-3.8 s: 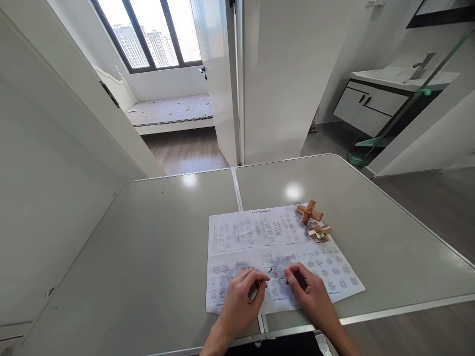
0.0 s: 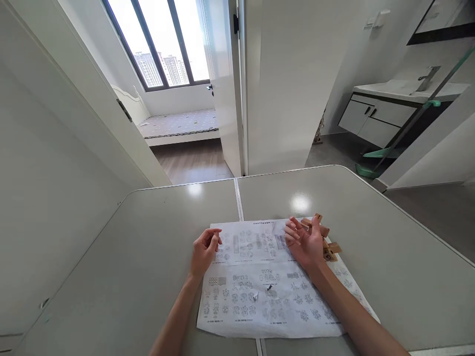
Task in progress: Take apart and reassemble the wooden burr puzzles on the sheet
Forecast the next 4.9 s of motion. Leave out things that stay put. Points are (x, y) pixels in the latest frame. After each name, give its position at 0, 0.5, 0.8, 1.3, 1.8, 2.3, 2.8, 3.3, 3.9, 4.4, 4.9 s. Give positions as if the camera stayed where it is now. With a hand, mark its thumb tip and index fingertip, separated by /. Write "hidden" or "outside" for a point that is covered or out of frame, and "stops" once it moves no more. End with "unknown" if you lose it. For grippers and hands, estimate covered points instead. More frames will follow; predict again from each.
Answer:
dark wooden three-piece burr puzzle: (316, 224) (314, 226) (292, 225) (263, 253) (257, 271) (244, 256) (246, 254) (244, 252) (241, 249) (245, 251) (247, 255)
left hand: (219, 234)/(223, 234) (220, 235)/(223, 236) (220, 236)/(223, 237) (246, 263)/(242, 244) (264, 309)/(260, 249) (252, 278)/(246, 242) (255, 279)/(250, 247) (249, 272)/(247, 243) (236, 255)/(245, 237) (242, 264)/(249, 239) (260, 280)/(247, 238)
right hand: (314, 214)/(297, 220) (299, 220)/(297, 222) (278, 231)/(277, 234) (259, 258)/(266, 268) (252, 276)/(260, 287) (249, 267)/(257, 277) (250, 266)/(257, 278) (247, 265)/(253, 276) (247, 267)/(256, 273) (249, 261)/(257, 267) (255, 249)/(265, 265)

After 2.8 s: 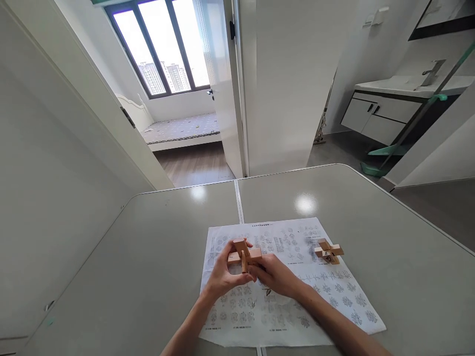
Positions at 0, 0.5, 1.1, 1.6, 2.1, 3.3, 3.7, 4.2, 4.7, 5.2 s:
left hand: (253, 280)/(249, 248) (247, 273)/(246, 244) (234, 256)/(244, 238) (240, 265)/(248, 239) (259, 281)/(246, 239) (246, 265)/(248, 239) (260, 277)/(245, 237) (260, 275)/(246, 239) stops
right hand: (249, 267)/(257, 279) (246, 266)/(253, 278) (246, 268)/(255, 274) (248, 262)/(257, 269) (254, 250)/(264, 266) (256, 257)/(249, 252) (255, 248)/(254, 252) stops

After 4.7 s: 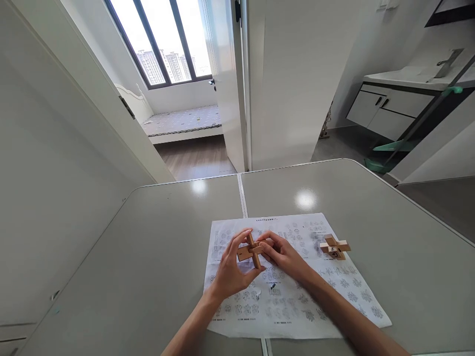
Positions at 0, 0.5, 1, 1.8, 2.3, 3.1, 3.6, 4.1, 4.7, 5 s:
left hand: (263, 268)/(251, 233) (263, 269)/(251, 234) (262, 266)/(250, 231) (265, 271)/(255, 235) (258, 259)/(248, 233) (253, 254)/(250, 233) (248, 250)/(240, 227) (249, 247)/(242, 228) (253, 250)/(251, 236) (254, 252)/(254, 237)
right hand: (261, 243)/(259, 247) (261, 243)/(257, 247) (264, 239)/(258, 239) (261, 254)/(258, 253) (258, 259)/(257, 232) (256, 263)/(258, 231) (263, 245)/(267, 225) (259, 252)/(263, 227) (258, 253)/(257, 230) (261, 247)/(254, 236)

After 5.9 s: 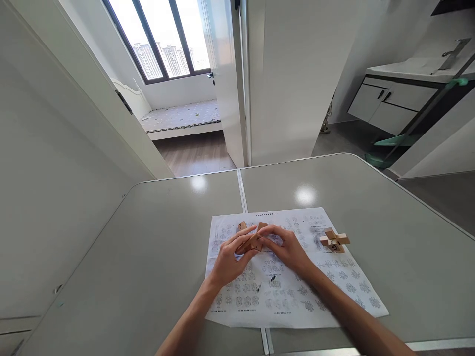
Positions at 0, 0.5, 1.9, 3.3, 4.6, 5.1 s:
left hand: (256, 251)/(259, 236) (257, 250)/(260, 236) (255, 247)/(260, 240) (252, 245)/(259, 240) (250, 240)/(255, 241) (249, 241)/(253, 229)
right hand: (261, 239)/(258, 237) (261, 239)/(259, 237) (259, 240)/(259, 239) (259, 239)/(260, 241) (258, 240)/(260, 243) (269, 224)/(270, 231)

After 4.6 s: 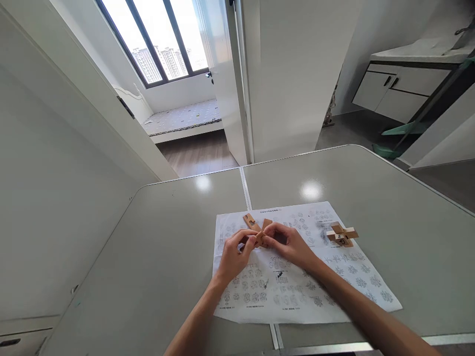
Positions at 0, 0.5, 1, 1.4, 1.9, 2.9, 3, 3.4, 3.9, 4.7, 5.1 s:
dark wooden three-piece burr puzzle: (258, 233) (263, 235) (265, 233) (265, 232) (265, 233) (265, 234) (262, 232) (258, 232) (231, 223) (218, 225) (220, 229)
left hand: (255, 236)/(260, 238) (254, 238)/(257, 226) (255, 240)/(257, 224) (254, 239)/(255, 224) (255, 241)/(256, 226) (256, 242)/(259, 230) (258, 243)/(259, 230) (262, 246)/(267, 234) (241, 231)/(242, 222) (243, 233)/(243, 224) (245, 234)/(245, 224)
right hand: (263, 237)/(265, 240) (273, 221)/(275, 227) (277, 218)/(279, 223) (276, 220)/(277, 225) (277, 221)/(276, 221) (275, 227)/(271, 221) (274, 228)/(269, 221) (271, 232)/(263, 222) (271, 232)/(265, 224) (276, 222)/(272, 225) (286, 219)/(284, 224)

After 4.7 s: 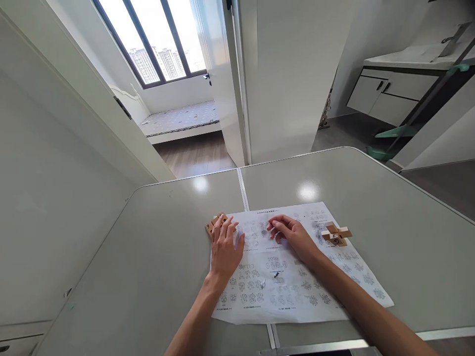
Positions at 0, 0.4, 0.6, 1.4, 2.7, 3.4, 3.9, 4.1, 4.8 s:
light wooden burr puzzle: (336, 234) (336, 234) (336, 234) (302, 226) (255, 250) (258, 255) (255, 250) (259, 256) (254, 247)
left hand: (241, 234)/(241, 225) (242, 235)/(242, 225) (242, 235)/(242, 225) (250, 241)/(251, 232) (266, 273)/(263, 238) (273, 279)/(266, 243) (268, 274)/(264, 239) (268, 283)/(267, 242) (262, 270)/(259, 236)
right hand: (272, 222)/(269, 225) (282, 219)/(280, 224) (311, 230)/(311, 235) (296, 234)/(293, 249) (260, 257)/(265, 266) (260, 261)/(258, 264) (261, 260)/(265, 270) (263, 266)/(264, 279) (262, 247)/(259, 261)

